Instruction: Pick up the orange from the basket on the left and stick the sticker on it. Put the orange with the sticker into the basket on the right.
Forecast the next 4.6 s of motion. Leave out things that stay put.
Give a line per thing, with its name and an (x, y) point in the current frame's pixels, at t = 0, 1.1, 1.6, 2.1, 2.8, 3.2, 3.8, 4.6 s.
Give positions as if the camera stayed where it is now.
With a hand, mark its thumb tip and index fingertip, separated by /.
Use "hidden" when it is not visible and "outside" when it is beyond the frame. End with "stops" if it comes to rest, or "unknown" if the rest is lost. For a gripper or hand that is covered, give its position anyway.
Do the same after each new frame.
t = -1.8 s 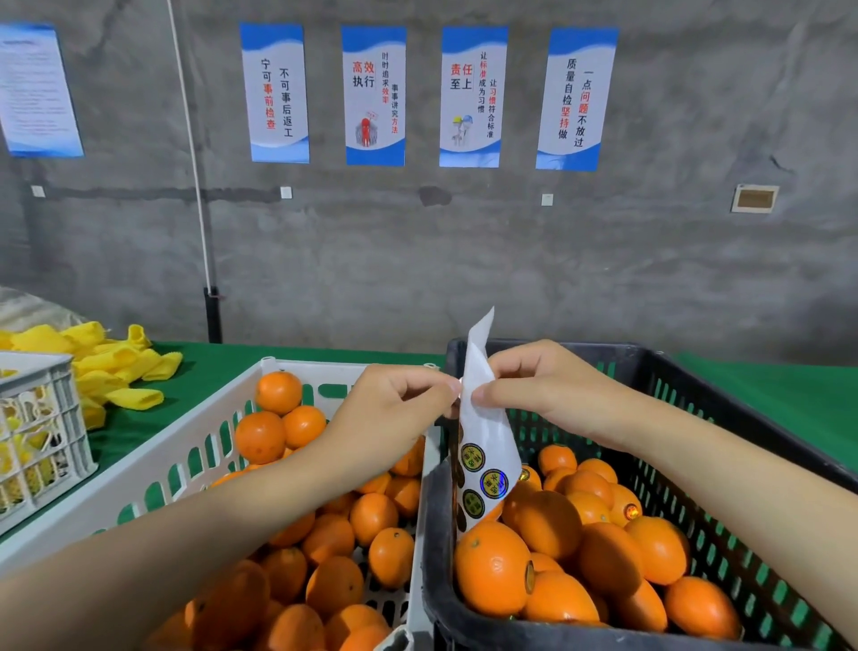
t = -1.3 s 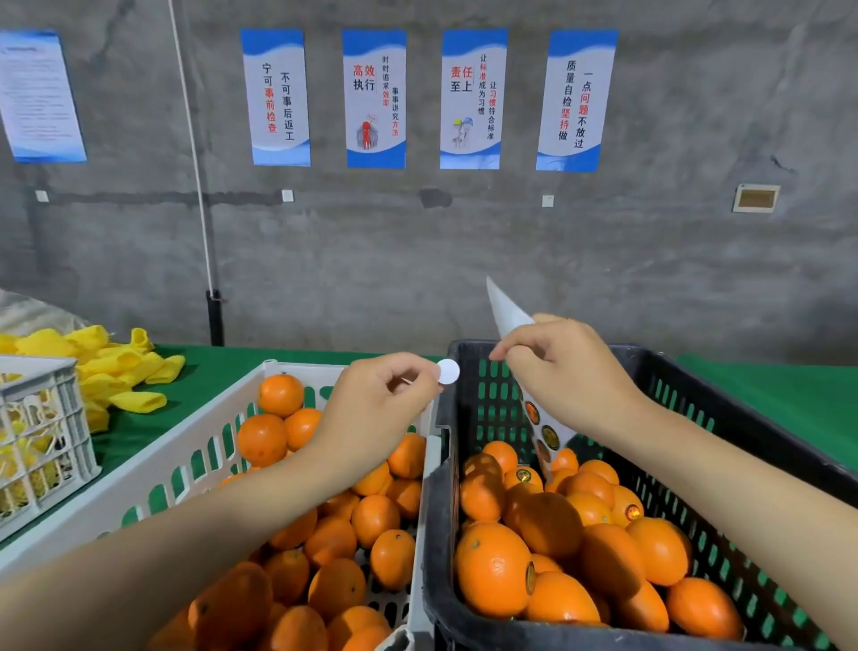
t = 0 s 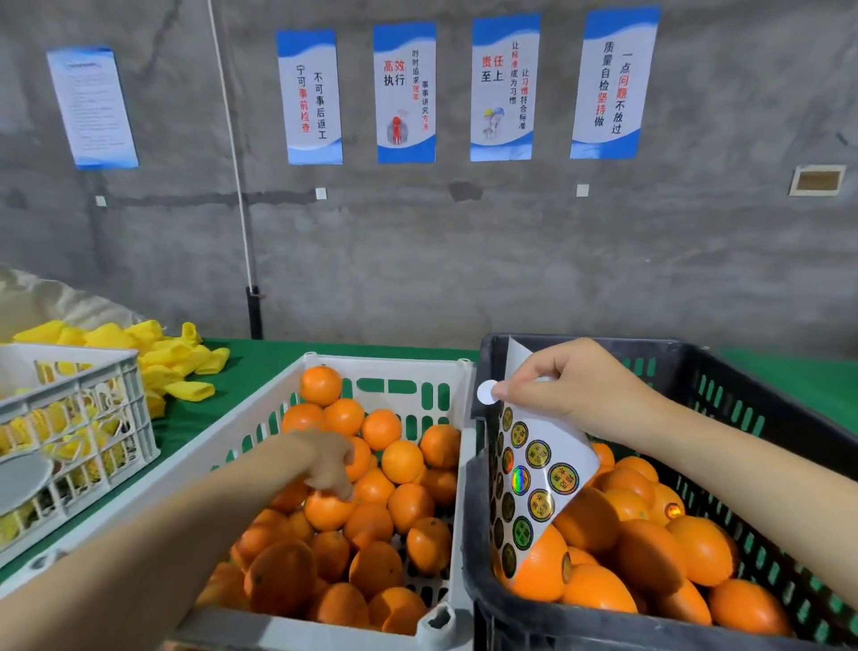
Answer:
white sheet of round stickers: (534, 463) (555, 418) (540, 429) (533, 422) (545, 357) (542, 372) (534, 409) (539, 422)
orange: hidden (484, 387) (480, 394) (476, 387) (525, 423) (544, 485) stops
round holographic sticker: (488, 392) (515, 360) (501, 379) (499, 378) (509, 436) (514, 470) stops
left hand: (354, 496)/(348, 462) (500, 427)/(474, 354) (498, 431)/(476, 362) (496, 417)/(471, 356) (528, 443)/(522, 371) (494, 387)/(479, 337) (483, 379)/(493, 397) (483, 367)/(513, 368)
right hand: (490, 382)/(503, 399) (511, 353)/(515, 352) (505, 379)/(491, 375) (504, 387)/(475, 365) (577, 332)/(555, 282) (563, 333)/(526, 302) (493, 377)/(489, 347) (502, 370)/(494, 358)

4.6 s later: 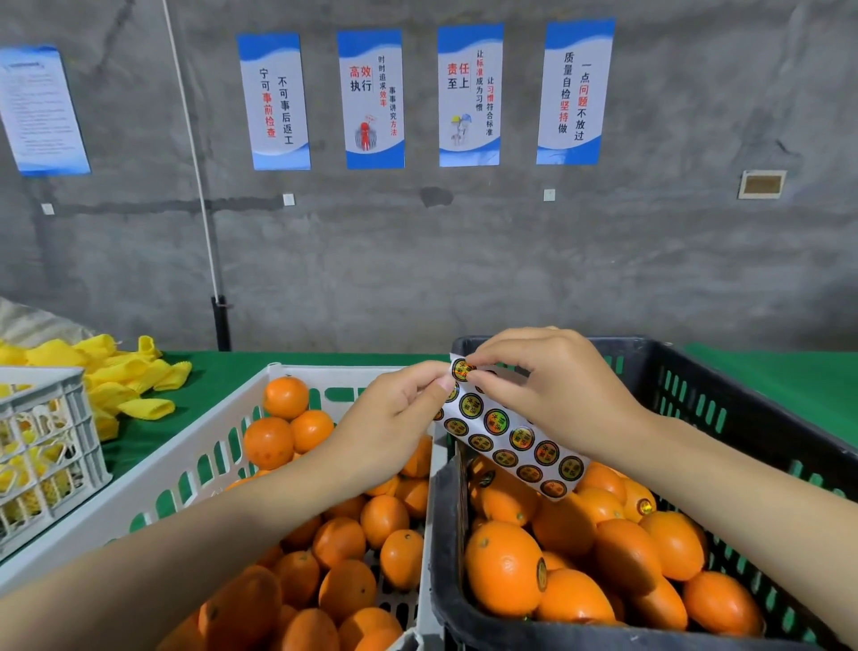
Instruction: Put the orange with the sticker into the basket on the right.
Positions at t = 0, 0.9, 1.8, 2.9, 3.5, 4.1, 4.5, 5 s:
white sheet of round stickers: (509, 427) (507, 429) (510, 408) (494, 436) (520, 426) (596, 520) (582, 512) (576, 511)
orange: (240, 607) (240, 607) (240, 607) (240, 607) (240, 607) (240, 607) (240, 607) (272, 564)
round holographic sticker: hidden hidden hidden (462, 391) (447, 372) (469, 397) (473, 406) (466, 410)
left hand: (451, 372)/(482, 371) (463, 406)/(489, 369) (426, 384)/(462, 362) (457, 386)/(467, 395) (432, 376)/(445, 390) (451, 395)/(464, 403) (444, 411)/(431, 429) unknown
right hand: (470, 374)/(462, 362) (471, 386)/(450, 377) (459, 375)/(479, 314) (466, 382)/(463, 398) (501, 362)/(492, 323) (475, 408)/(465, 408) (474, 400)/(477, 409) (469, 407)/(473, 417)

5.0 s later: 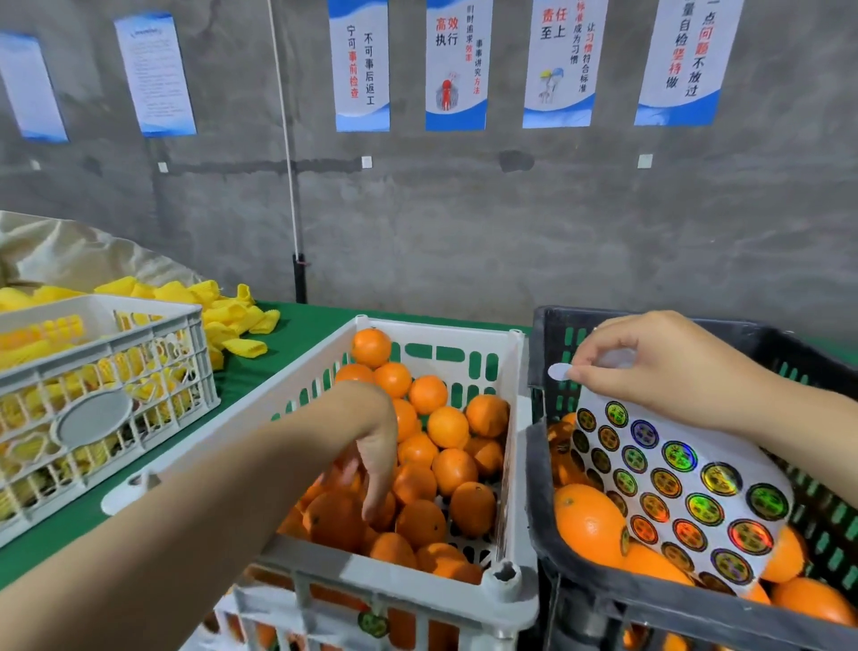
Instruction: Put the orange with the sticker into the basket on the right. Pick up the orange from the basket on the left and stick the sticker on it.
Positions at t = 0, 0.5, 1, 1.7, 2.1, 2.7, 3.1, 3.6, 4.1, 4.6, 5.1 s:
white sheet of round stickers: (677, 483) (670, 490) (663, 460) (647, 442) (659, 471) (676, 429) (682, 392) (636, 344) (611, 389) (598, 391) (575, 369)
orange: (371, 486) (401, 454) (578, 340) (545, 364) (540, 369) (547, 355) (611, 400) (831, 582) stops
round holographic sticker: (560, 372) (552, 382) (587, 338) (548, 352) (542, 363) (536, 350) (607, 420) (852, 586) stops
round holographic sticker: hidden hidden hidden hidden hidden hidden hidden hidden hidden (567, 349) (558, 330)
right hand: (567, 368)/(568, 380) (559, 377)/(561, 390) (592, 338)/(600, 354) (565, 361)/(553, 356) (562, 383)/(545, 389) (625, 314)/(601, 326) (665, 280)/(647, 294) (665, 281)/(612, 267) (591, 321)/(568, 275) (568, 350)/(557, 321) (566, 337)/(552, 300)

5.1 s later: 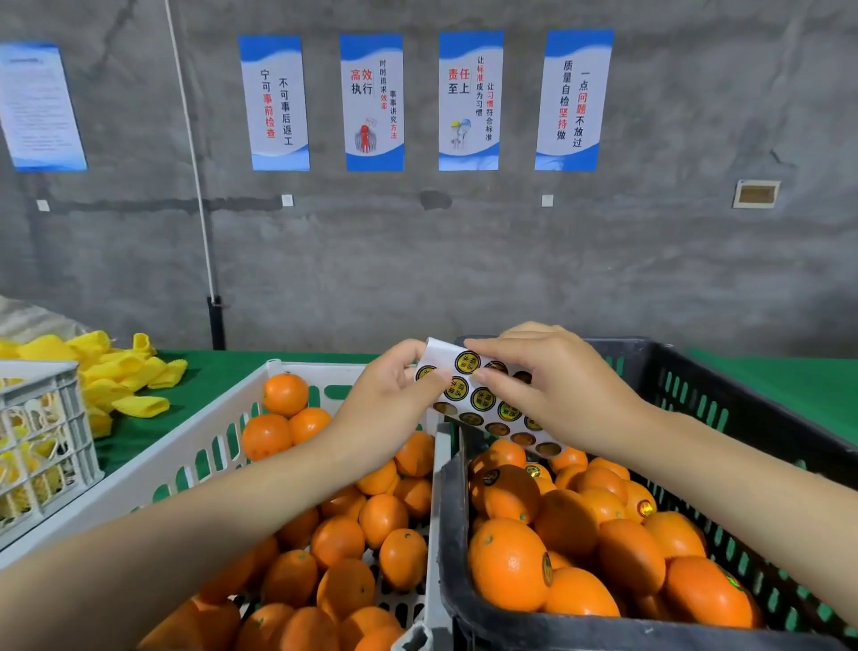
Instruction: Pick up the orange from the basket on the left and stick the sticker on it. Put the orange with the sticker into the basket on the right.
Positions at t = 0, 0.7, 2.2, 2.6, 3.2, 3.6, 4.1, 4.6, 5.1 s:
white sheet of round stickers: (485, 400) (494, 418) (624, 528) (628, 537) (620, 538) (618, 521) (582, 519) (562, 503) (562, 486)
orange: (345, 588) (345, 588) (345, 588) (349, 528) (354, 459) (429, 387) (434, 393) (448, 386) (465, 393)
round holographic sticker: (466, 362) (466, 356) (446, 428) (443, 434) (444, 428) (442, 386) (451, 380) (464, 379) (468, 369)
left hand: (447, 371)/(461, 359) (436, 349)/(461, 356) unknown
right hand: (473, 368)/(458, 333) (481, 357)/(471, 351) (468, 432)/(438, 422) (466, 439)/(436, 429) (463, 434)/(436, 420) (473, 406)/(437, 376) (465, 384)/(445, 375) (458, 370)/(466, 345) (473, 340)/(476, 344)

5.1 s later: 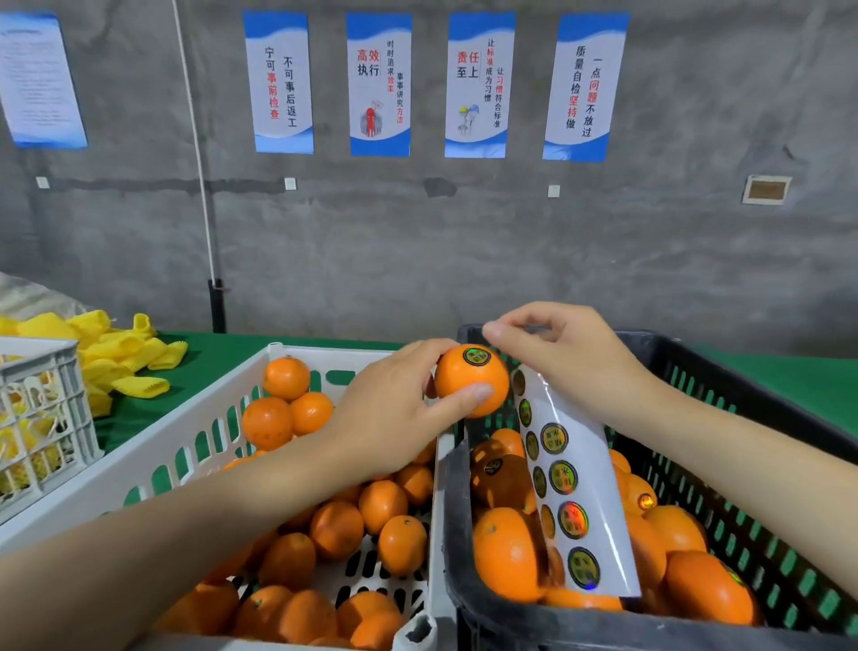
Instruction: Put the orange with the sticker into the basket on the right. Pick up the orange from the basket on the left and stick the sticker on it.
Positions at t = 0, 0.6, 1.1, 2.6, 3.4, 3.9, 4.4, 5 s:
white sheet of round stickers: (570, 477) (573, 467) (521, 429) (521, 432) (572, 509) (612, 525) (598, 534) (573, 521)
orange: (402, 544) (402, 544) (402, 544) (402, 544) (402, 544) (406, 502) (409, 466) (434, 400)
round holographic sticker: hidden hidden (482, 356) (479, 357) (472, 376) (458, 432) (464, 434) (464, 399)
round holographic sticker: hidden hidden hidden hidden (494, 407) hidden hidden (506, 427)
left hand: (487, 387)/(473, 347) (509, 390)/(484, 316) (470, 365)/(493, 375) (458, 362)/(484, 377) (447, 381)/(462, 403) unknown
right hand: (482, 326)/(484, 330) (501, 319)/(494, 306) (499, 319)/(497, 305) (489, 354)/(488, 360) (470, 368)/(477, 376) (462, 429)/(463, 435) (460, 426)/(458, 435) (467, 390)/(462, 396)

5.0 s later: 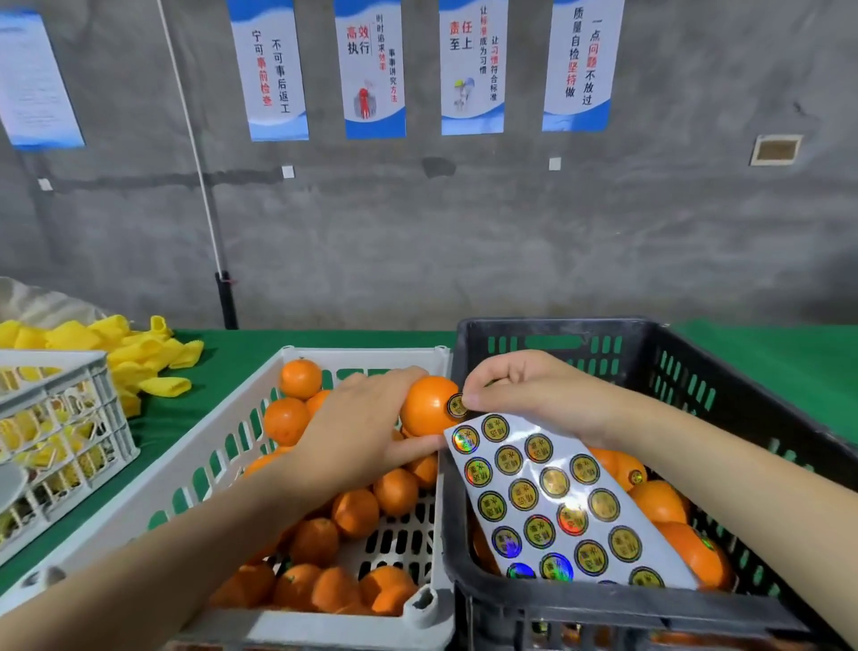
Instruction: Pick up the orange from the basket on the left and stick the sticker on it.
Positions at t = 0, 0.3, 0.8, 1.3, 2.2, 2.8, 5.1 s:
white sheet of round stickers: (552, 507) (539, 503) (542, 490) (540, 485) (497, 440) (501, 457) (592, 515)
orange: (432, 407) (431, 399) (438, 376) (463, 436) (506, 537) (506, 537) hidden
orange: (395, 491) (395, 491) (395, 491) (395, 491) (395, 491) (395, 491) (379, 496)
round holographic sticker: (457, 407) (458, 396) (454, 362) (483, 422) (537, 533) (537, 533) hidden
round holographic sticker: (495, 428) (490, 424) (495, 402) (498, 398) (474, 364) (460, 383) (460, 410)
left hand: (453, 438)/(431, 381) (453, 427)/(432, 368) (462, 394)/(444, 351) (477, 469)/(486, 427) (451, 382)/(453, 420) (452, 390)/(450, 421) (398, 487)/(364, 498)
right hand: (459, 398)/(456, 402) (455, 393)/(463, 391) (461, 352)/(477, 367) (462, 350)/(482, 363) (481, 349)/(481, 351) (449, 392)/(441, 378) (459, 400)/(459, 413)

